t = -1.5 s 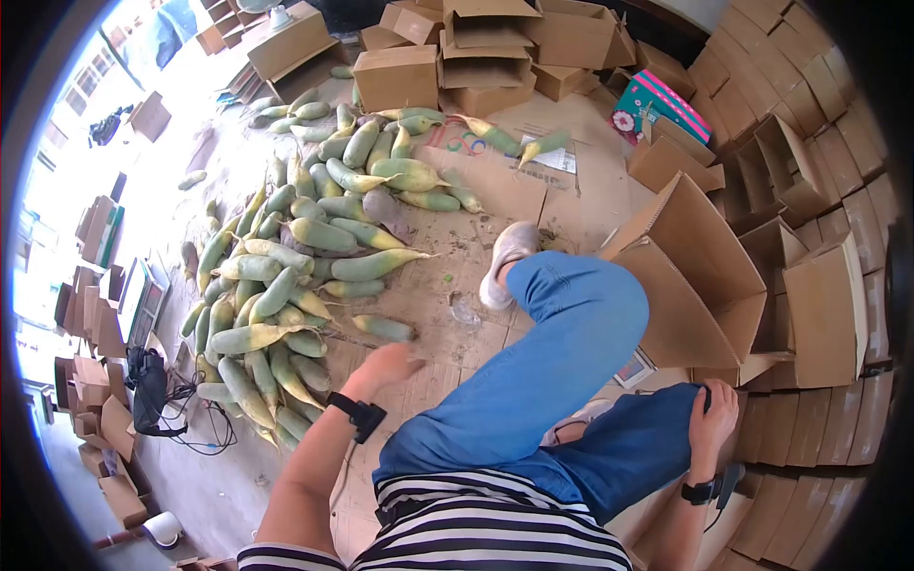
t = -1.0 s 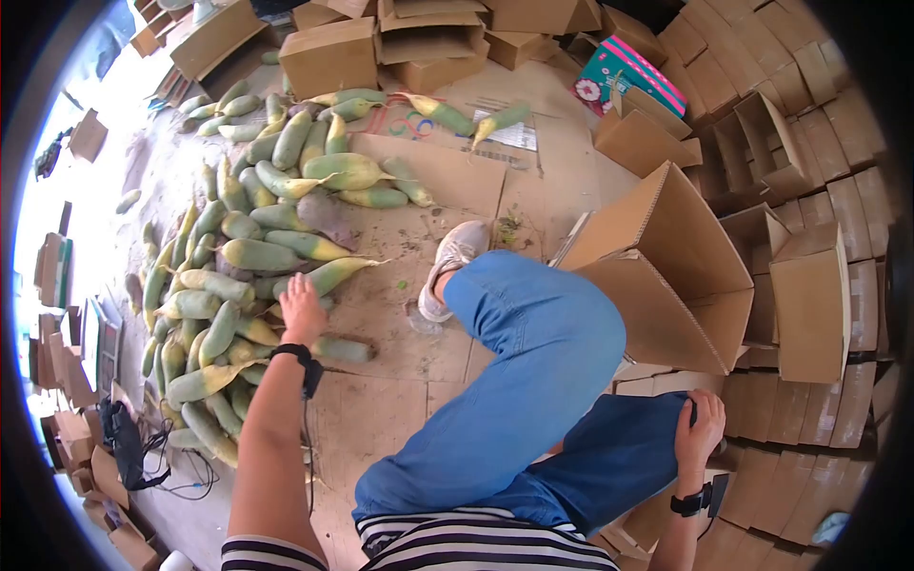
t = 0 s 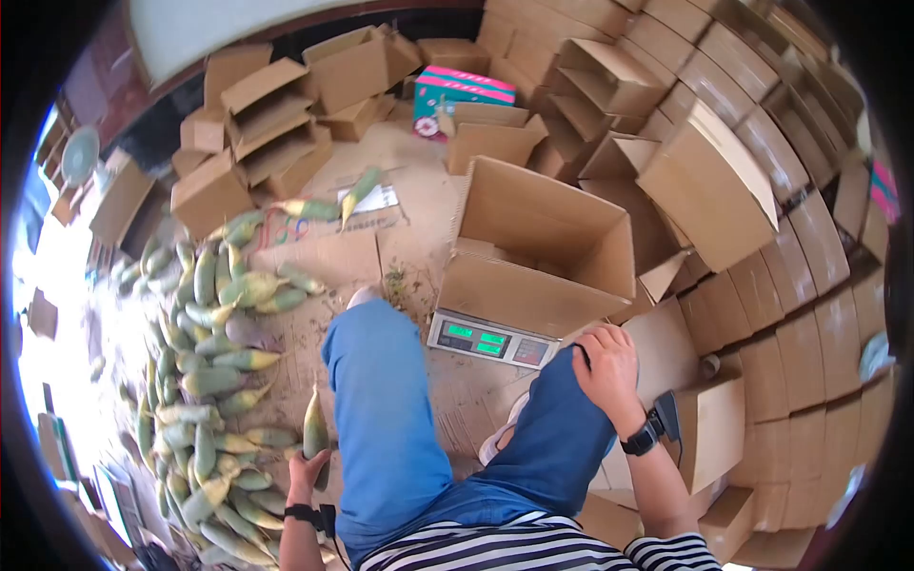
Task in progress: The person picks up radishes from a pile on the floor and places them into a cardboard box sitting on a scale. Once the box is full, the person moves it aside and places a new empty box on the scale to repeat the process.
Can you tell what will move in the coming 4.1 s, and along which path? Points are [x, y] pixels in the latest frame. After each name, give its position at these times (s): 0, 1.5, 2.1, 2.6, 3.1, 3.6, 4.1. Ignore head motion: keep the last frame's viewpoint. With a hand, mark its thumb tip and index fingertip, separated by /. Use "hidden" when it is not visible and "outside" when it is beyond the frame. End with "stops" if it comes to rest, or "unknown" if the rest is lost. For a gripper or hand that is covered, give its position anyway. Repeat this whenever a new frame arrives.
green radish with long thin root: [316, 428] [532, 272] [509, 310] stops
left hand: [325, 453]/[312, 453] [398, 373]/[384, 319] [396, 368]/[380, 319] [393, 373]/[373, 328] [405, 380]/[385, 330] [419, 377]/[394, 320] [365, 433]/[355, 396]
right hand: [579, 350]/[583, 342] [525, 281]/[531, 253] [514, 276]/[513, 261] [561, 317]/[558, 303] [563, 327]/[558, 309] [416, 380]/[396, 333] [335, 365]/[338, 347]

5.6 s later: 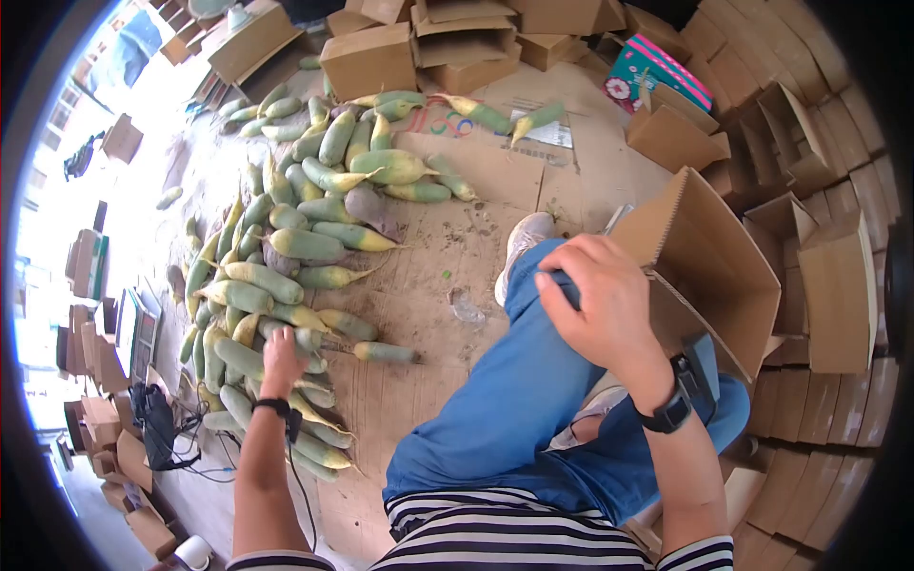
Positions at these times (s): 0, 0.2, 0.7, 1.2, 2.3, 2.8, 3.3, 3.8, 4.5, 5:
thick green radish: [290, 335] [339, 335] [598, 323] [685, 280] hidden hidden hidden hidden [669, 296] [669, 296]
long green radish with yellow end: [243, 358] [243, 358] [243, 358] [243, 358] [243, 358] [243, 358] [276, 365] [305, 367] [666, 232] [830, 332]
left hand: [305, 360]/[289, 332] [350, 349]/[329, 332] [606, 384]/[579, 249] [604, 337]/[612, 257] [573, 352]/[549, 265] [341, 377]/[343, 383] [327, 372]/[328, 372] [330, 354]/[339, 357] [507, 380]/[507, 371] [670, 450]/[669, 399]
right hand: [547, 279]/[555, 272] [543, 285]/[554, 276] [669, 355]/[751, 287] [696, 301]/[709, 280] [559, 334]/[570, 281] [564, 310]/[566, 272] [557, 308]/[556, 272] [554, 310]/[562, 272] [639, 337]/[637, 238] [780, 343]/[749, 305]

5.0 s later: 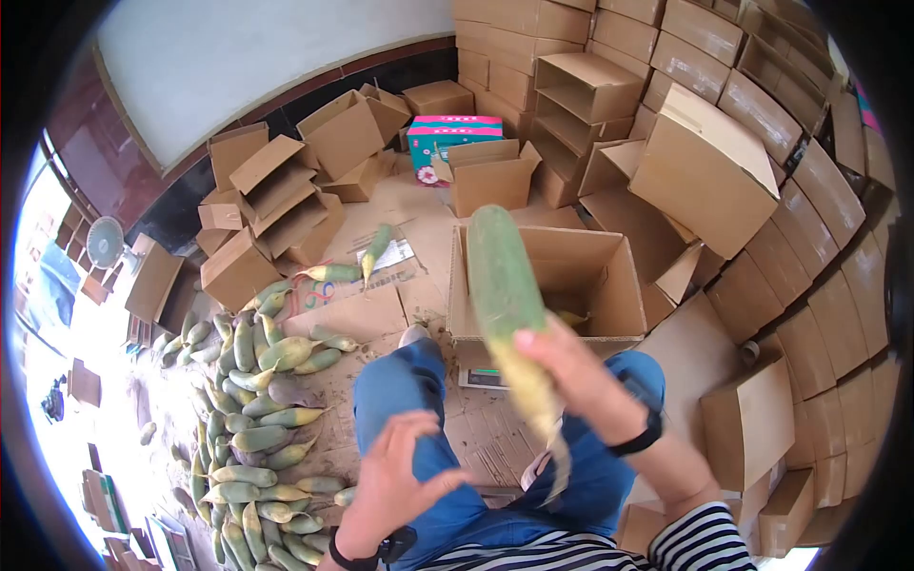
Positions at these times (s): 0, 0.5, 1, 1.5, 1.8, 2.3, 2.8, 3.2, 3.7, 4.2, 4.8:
purple radish: [290, 391] [290, 391] [290, 391] [290, 391] [290, 391] [290, 391] [340, 411] [381, 442] [306, 401] [517, 264] hidden
left hand: [473, 475]/[441, 439] [437, 423]/[416, 376] [436, 420]/[416, 373] [358, 403]/[354, 391] [302, 406]/[281, 400] [283, 386]/[263, 388] [331, 401]/[309, 402] [379, 437]/[364, 442] [284, 429]/[290, 406] [443, 428]/[401, 367] [433, 432]/[387, 371]
right hand: [513, 340]/[498, 320] [535, 315]/[528, 282] [496, 271]/[490, 258] [373, 412]/[358, 379] [381, 399]/[366, 375] [376, 377]/[365, 365] [371, 382]/[357, 368] [367, 386]/[362, 372] [365, 406]/[358, 352] [522, 294]/[529, 253] [499, 308]/[483, 286]

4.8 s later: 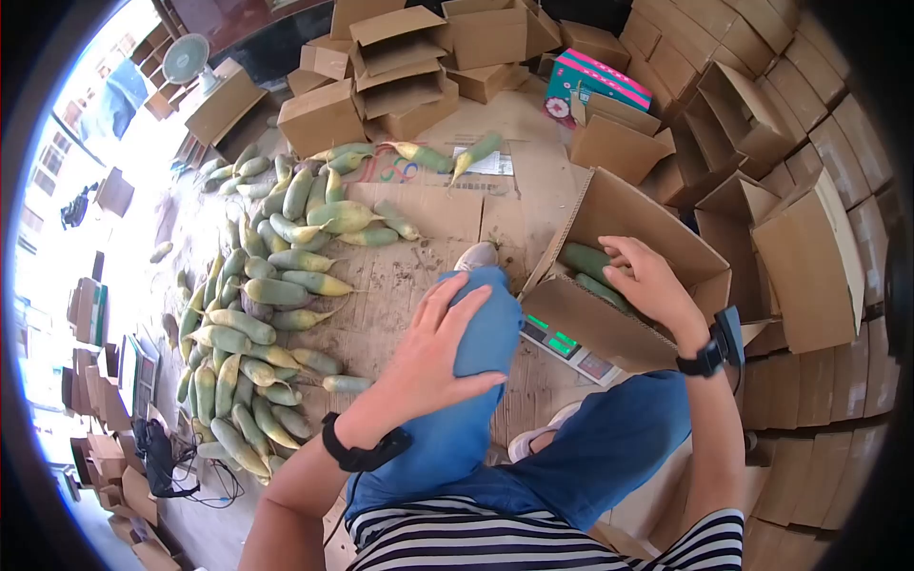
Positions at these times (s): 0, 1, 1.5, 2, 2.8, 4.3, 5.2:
small grey-green radish: [347, 384] [347, 384] [347, 384] [369, 342] [273, 286] [670, 285] hidden
short green radish: [316, 361] [316, 361] [314, 361] [327, 344] [391, 267] hidden hidden
left hand: [495, 377]/[480, 289] [336, 391]/[332, 368] [344, 378]/[346, 374] [358, 368]/[350, 341] [318, 315]/[315, 255] [528, 400]/[530, 320] [508, 361]/[519, 321]
right hand: [612, 276]/[604, 245] [450, 340]/[443, 311] [458, 336]/[452, 308] [446, 332]/[443, 305] [457, 318]/[469, 239] [617, 316]/[652, 250] [550, 308]/[545, 269]

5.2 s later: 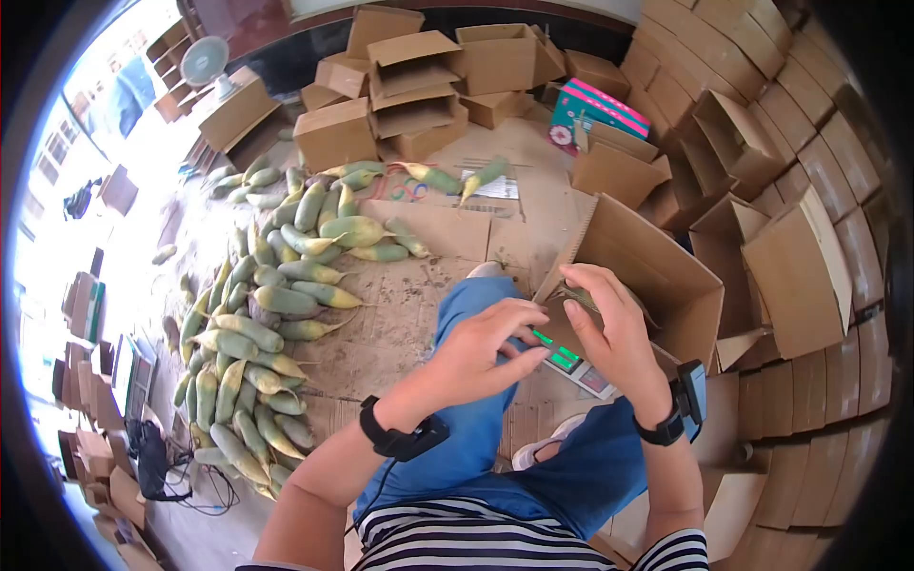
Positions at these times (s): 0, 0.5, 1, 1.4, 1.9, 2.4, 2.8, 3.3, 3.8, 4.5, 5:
tapered half-yellow radish: [228, 391] [228, 391] [228, 391] [228, 391] [233, 386] [312, 333] [520, 280] [648, 265] [626, 274] [641, 295] [641, 295]
left hand: [536, 355]/[546, 318] [444, 331]/[454, 306] [260, 356]/[254, 354] [245, 340]/[247, 353] [259, 348]/[262, 357] [304, 352]/[316, 350] [458, 411]/[472, 339] [516, 374]/[536, 308] [519, 373]/[538, 310] [517, 377]/[523, 318] [411, 305]/[421, 292]
right hand: [573, 306]/[569, 273] [398, 345]/[397, 289] [454, 325]/[446, 294] [462, 325]/[456, 301] [464, 323]/[462, 299] [459, 326]/[470, 310] [554, 308]/[529, 238] [645, 283]/[671, 247] [633, 288]/[650, 247] [491, 335]/[484, 301] [450, 301]/[452, 273]

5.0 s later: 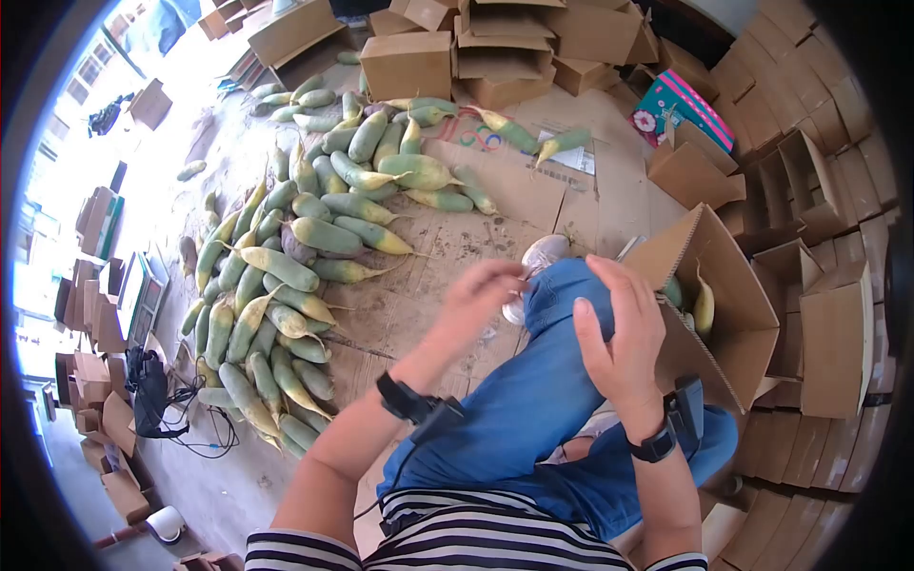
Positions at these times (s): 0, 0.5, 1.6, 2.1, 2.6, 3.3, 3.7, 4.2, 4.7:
plump green radish with pale end: [288, 321] [289, 320] [344, 324] [737, 358] [841, 322] [679, 294] [688, 305] [735, 333] [735, 333]
left hand: [511, 284]/[522, 269] [318, 325]/[316, 328] [294, 295]/[308, 299] [666, 414]/[666, 409] [685, 382]/[680, 324] [631, 370]/[657, 318] [630, 369]/[654, 315] [635, 374]/[655, 326] unknown
right hand: [585, 301]/[594, 268] [583, 296]/[581, 277] [581, 300]/[583, 285] [608, 332]/[681, 269] [765, 304]/[803, 274] [679, 302]/[688, 284] [701, 312]/[705, 291] [649, 370]/[655, 311] unknown

